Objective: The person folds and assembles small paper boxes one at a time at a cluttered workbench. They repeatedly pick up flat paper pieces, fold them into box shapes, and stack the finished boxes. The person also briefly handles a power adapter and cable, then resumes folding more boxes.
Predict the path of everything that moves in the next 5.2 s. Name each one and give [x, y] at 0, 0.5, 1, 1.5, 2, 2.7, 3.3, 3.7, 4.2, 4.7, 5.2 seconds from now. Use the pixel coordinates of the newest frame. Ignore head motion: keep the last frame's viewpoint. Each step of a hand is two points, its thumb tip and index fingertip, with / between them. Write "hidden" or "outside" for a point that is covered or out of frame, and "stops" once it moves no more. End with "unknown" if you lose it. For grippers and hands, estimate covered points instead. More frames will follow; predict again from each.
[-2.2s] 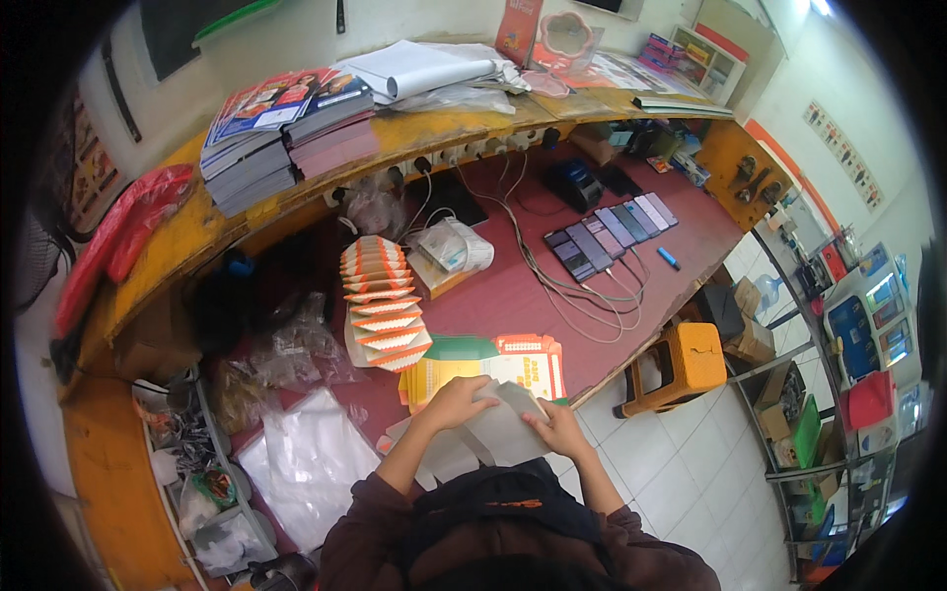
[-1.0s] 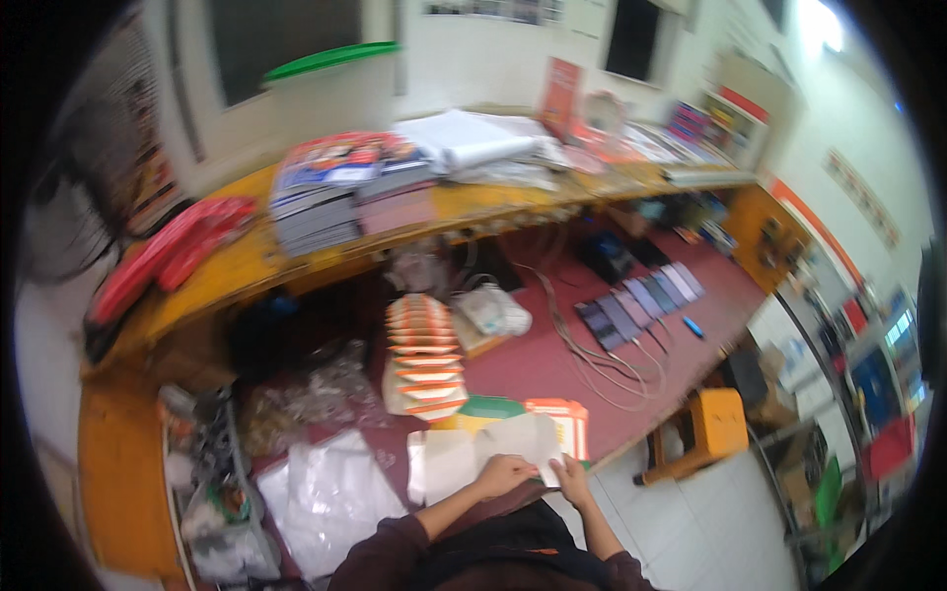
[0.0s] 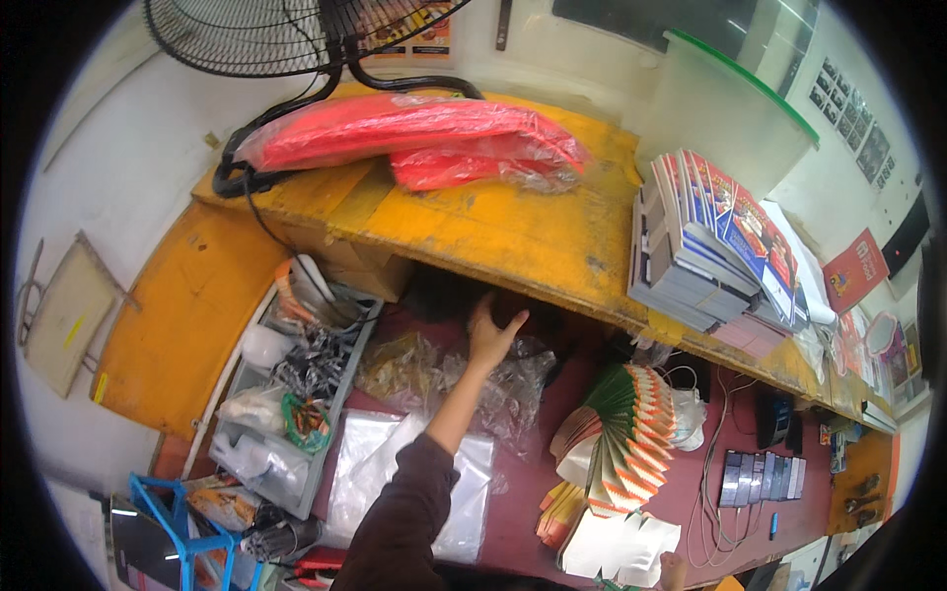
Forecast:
black fabric pouch: [441, 295] [458, 315] [474, 334] [458, 358] [460, 357] [477, 373] [465, 408] [467, 357] [450, 301] stops
black device with barcode label: hidden hidden hidden hidden hidden hidden hidden [537, 457] [536, 462] [432, 465] [406, 479]
left hand: [511, 316]/[491, 288] [456, 282]/[456, 263] [468, 332]/[459, 317] [450, 400]/[437, 399] [446, 392]/[438, 385] [465, 420]/[456, 428] [433, 373]/[417, 358] [439, 285]/[423, 277] [513, 444]/[531, 437] [416, 456]/[429, 446] [393, 475]/[398, 465]
right hand: [659, 556]/[661, 555] [649, 578]/[648, 577] [675, 573]/[676, 569] [466, 402]/[471, 389] [481, 395]/[491, 382] [466, 402]/[468, 393] [466, 430]/[474, 404] [523, 487]/[569, 447] [516, 495]/[567, 467] [615, 366]/[616, 347] [648, 358]/[649, 350]

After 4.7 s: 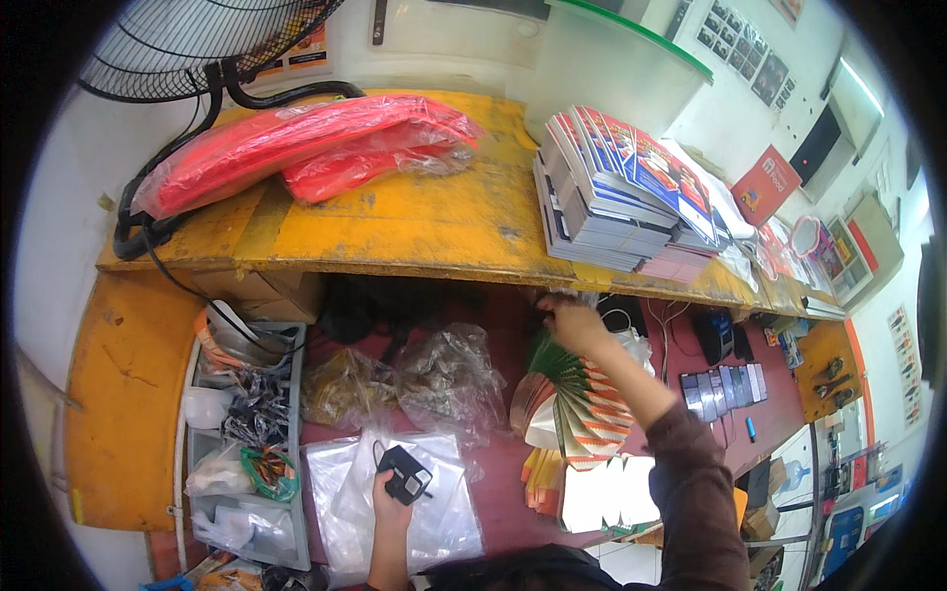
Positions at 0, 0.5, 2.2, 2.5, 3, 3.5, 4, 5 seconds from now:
black device with barcode label: [404, 474] [383, 495] [398, 499] [404, 491] [426, 488] [398, 495] [409, 512] [484, 555]
small dark gray power bank: hidden hidden hidden [505, 355] [500, 359] [489, 410] [476, 465] [499, 468]
left hand: [386, 471]/[395, 457] [371, 497]/[373, 485] [384, 495]/[390, 484] [402, 486]/[381, 476] [428, 483]/[401, 469] [374, 492]/[377, 476] [391, 501]/[384, 488] [493, 566]/[480, 520]
right hand: [549, 327]/[545, 309] [577, 311]/[576, 304] [525, 352]/[530, 352] [524, 348]/[528, 349] [534, 332]/[534, 310] [490, 357]/[495, 333] [493, 490]/[481, 453] [520, 474]/[520, 467]

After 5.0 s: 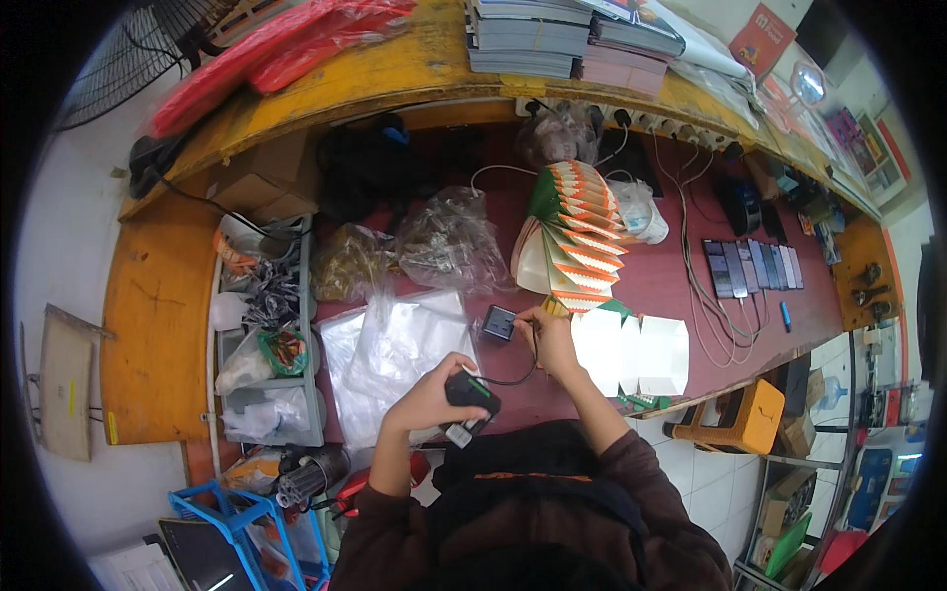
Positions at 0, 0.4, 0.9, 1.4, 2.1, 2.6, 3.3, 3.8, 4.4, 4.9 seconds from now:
black fabric pouch: [370, 174] [370, 174] [370, 174] [436, 173] [475, 172] stops
black device with barcode label: [469, 405] [482, 381] [470, 382] stops
long black cable: hidden hidden hidden hidden hidden hidden [397, 280] [413, 282] [333, 429] [399, 444]
round black cap-like bundle: hidden hidden hidden [350, 200] [394, 212] [390, 209] [387, 224] stops
left hand: [483, 421]/[473, 371] [496, 395]/[470, 358] [422, 265]/[399, 230] [482, 188]/[484, 179] [415, 242]/[406, 232] [361, 161]/[365, 167] [390, 209]/[403, 206] [398, 276]/[406, 297] [286, 271]/[318, 275] [537, 467]/[522, 461]
right hand: [521, 327]/[521, 320] [510, 330]/[513, 325] [516, 339]/[513, 332] [509, 363]/[506, 341] [497, 353]/[495, 337] [485, 325]/[483, 307] [393, 304]/[402, 303] [521, 137]/[501, 143] [414, 423]/[412, 417] [367, 430]/[341, 377]

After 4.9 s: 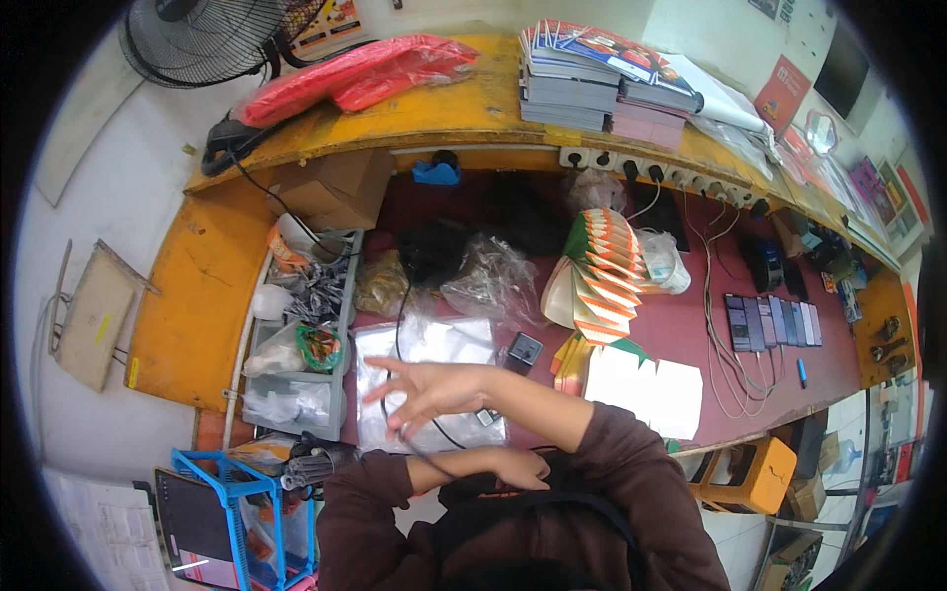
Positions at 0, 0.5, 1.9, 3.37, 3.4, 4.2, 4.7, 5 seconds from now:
black device with barcode label: [487, 415] [487, 415] [497, 403] [525, 424] [525, 424] [493, 395] [489, 359] [480, 332]
long black cable: [414, 443] [514, 421] [598, 490] [628, 511] [627, 511] [626, 504] [609, 440] [593, 416]
left hand: [541, 491]/[528, 484] [483, 414]/[470, 449] [494, 435]/[489, 379] [517, 398]/[541, 411] [518, 400]/[541, 412] [517, 400]/[479, 403] [473, 366]/[454, 346] [461, 344]/[435, 317]
right hand: [390, 415]/[373, 370] [568, 320]/[568, 321] [546, 425]/[511, 410] [535, 425]/[543, 422] [534, 426]/[543, 423] [539, 422]/[531, 414] [513, 416]/[500, 398] [593, 362]/[567, 349]

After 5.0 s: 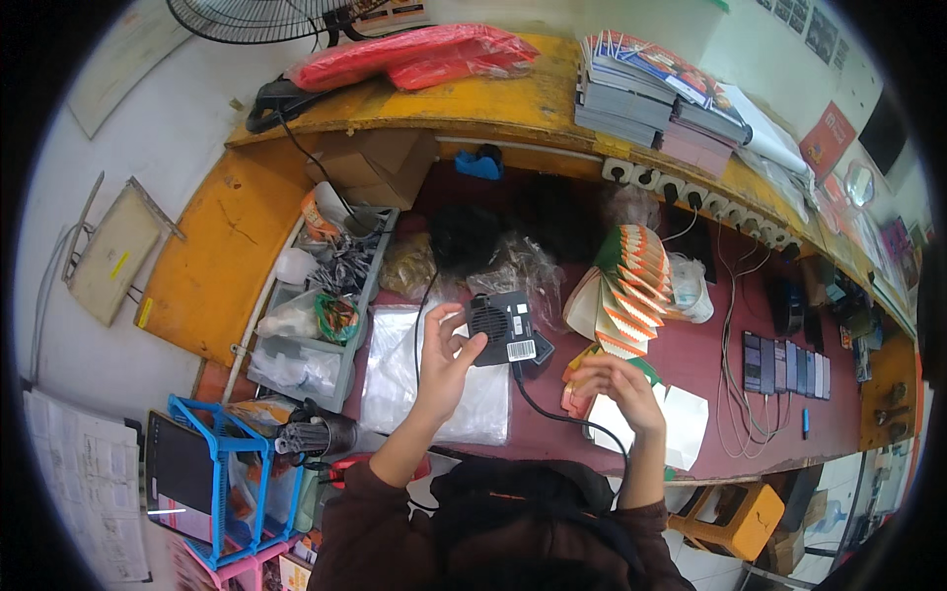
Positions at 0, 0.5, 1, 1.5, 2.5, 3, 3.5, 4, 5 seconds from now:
black device with barcode label: [502, 327] [490, 284] [494, 314] [487, 312] [518, 339] [507, 350] [497, 337] [525, 328] [524, 325]
small dark gray power bank: [539, 352] [539, 352] [541, 378] [523, 345] [546, 365] [536, 367] [525, 368] [538, 351] [531, 351]
long black cable: [599, 428] [487, 450] [479, 408] [494, 430] [511, 406] stops
left hand: [482, 336]/[460, 305] [476, 262]/[486, 266] [509, 296]/[505, 300] [493, 306]/[493, 291] [545, 331]/[530, 331] [522, 361]/[514, 344] [537, 389]/[504, 337] [529, 353]/[524, 318] [683, 437]/[696, 418]
right hand: [608, 375]/[585, 358] [479, 471]/[471, 444] [502, 456]/[496, 437] [666, 432]/[693, 428] [663, 430]/[699, 424] [634, 407]/[652, 397] [675, 451]/[697, 456] [674, 453]/[700, 453] [705, 425]/[698, 431]

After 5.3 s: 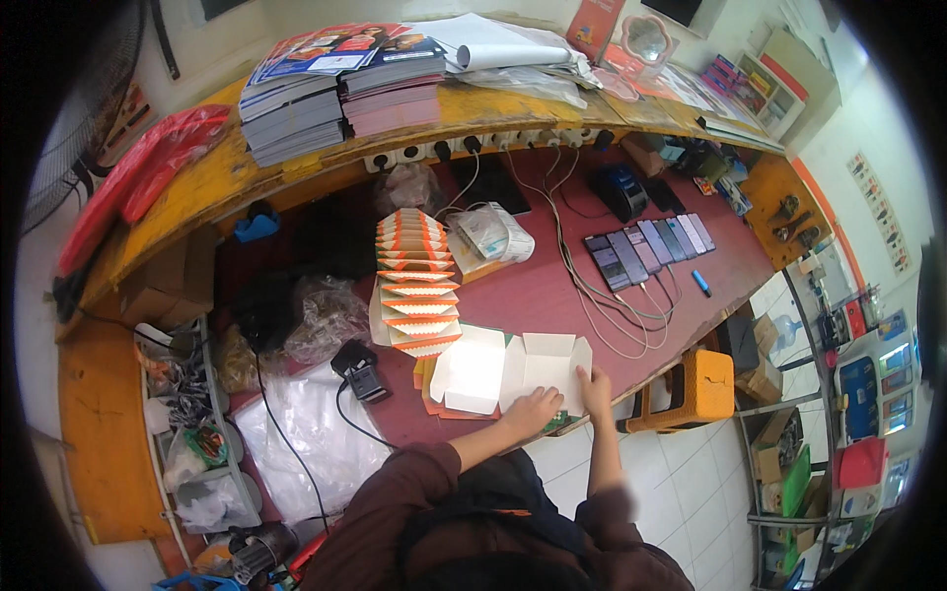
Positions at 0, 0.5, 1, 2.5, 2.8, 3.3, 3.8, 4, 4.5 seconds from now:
yellow and orange paper box blank with white inside: [509, 374] [522, 378] [517, 375] [519, 403] [516, 397] [539, 346] [526, 354] [513, 368] [529, 389]
left hand: [556, 418]/[557, 401] [535, 424]/[539, 387] [566, 402]/[562, 379] [560, 423]/[554, 393] [558, 422]/[553, 397] [501, 349]/[501, 336] [553, 399]/[557, 388] [556, 393]/[554, 382] [576, 420]/[579, 400]
right hand: [578, 366]/[579, 372] [574, 402]/[594, 388] [599, 375]/[587, 373] [581, 404]/[579, 409] [566, 421]/[570, 411] [554, 407]/[581, 369] [599, 377]/[587, 377] [590, 389]/[600, 386] [590, 405]/[593, 406]

